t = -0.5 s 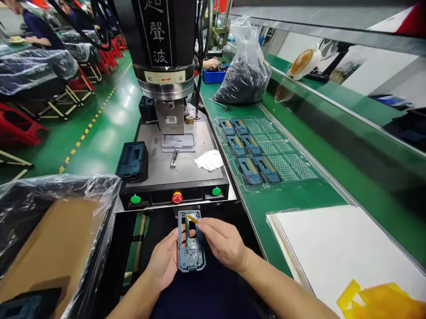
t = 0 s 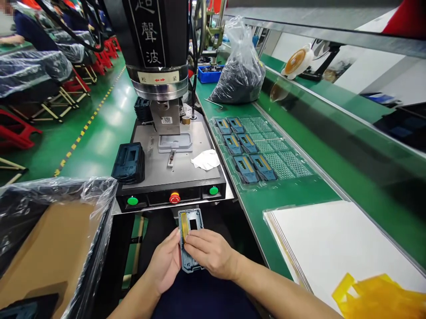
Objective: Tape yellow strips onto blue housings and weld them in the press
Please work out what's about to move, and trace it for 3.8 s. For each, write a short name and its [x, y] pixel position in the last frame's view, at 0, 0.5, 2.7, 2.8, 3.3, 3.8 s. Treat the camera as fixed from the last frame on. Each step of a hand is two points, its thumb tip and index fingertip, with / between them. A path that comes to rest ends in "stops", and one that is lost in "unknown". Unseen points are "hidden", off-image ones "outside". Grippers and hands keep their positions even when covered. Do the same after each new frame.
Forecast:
blue housing: [192, 239] [187, 229] [177, 140] stops
yellow strip: [185, 228] [180, 226] [173, 142] [173, 142] [173, 142] hidden
left hand: [183, 231]/[188, 224] [179, 229]/[183, 216] [157, 213]/[144, 200] [160, 213]/[146, 200] unknown
right hand: [192, 253]/[182, 247] [190, 254]/[192, 219] [199, 202]/[208, 189] [201, 205]/[208, 192] [201, 208]/[206, 195] [196, 188]/[197, 177]

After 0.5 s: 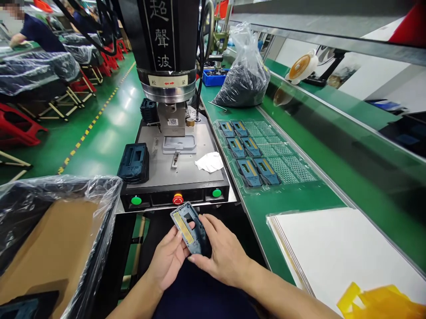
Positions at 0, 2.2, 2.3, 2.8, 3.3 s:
blue housing: [190, 230] [181, 141] stops
yellow strip: [184, 228] [177, 144] [177, 144] [177, 144] hidden
left hand: [182, 230]/[186, 217] [160, 214]/[147, 201] [163, 214]/[150, 200] unknown
right hand: [193, 256]/[196, 221] [202, 204]/[211, 191] [204, 207]/[211, 195] [204, 210]/[209, 197] [200, 190]/[201, 179]

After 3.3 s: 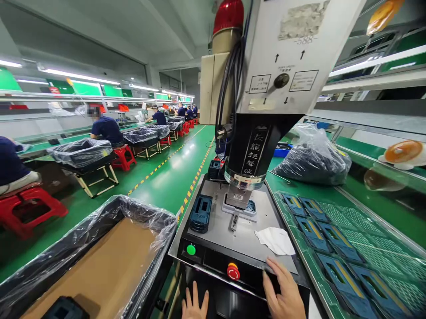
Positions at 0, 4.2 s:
blue housing: [241, 205] [230, 318]
left hand: [208, 303]/[207, 291] [214, 280]/[211, 276]
right hand: [265, 274]/[265, 259] [244, 296]/[235, 301]

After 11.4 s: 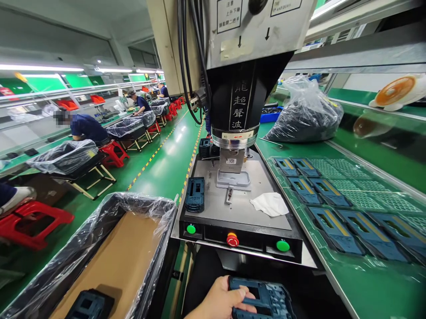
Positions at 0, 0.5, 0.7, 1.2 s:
blue housing: [261, 299] [261, 298] [258, 299] [246, 296]
left hand: [247, 286]/[245, 289] [246, 285]/[244, 286] [247, 286]/[244, 287] [234, 282]/[236, 287]

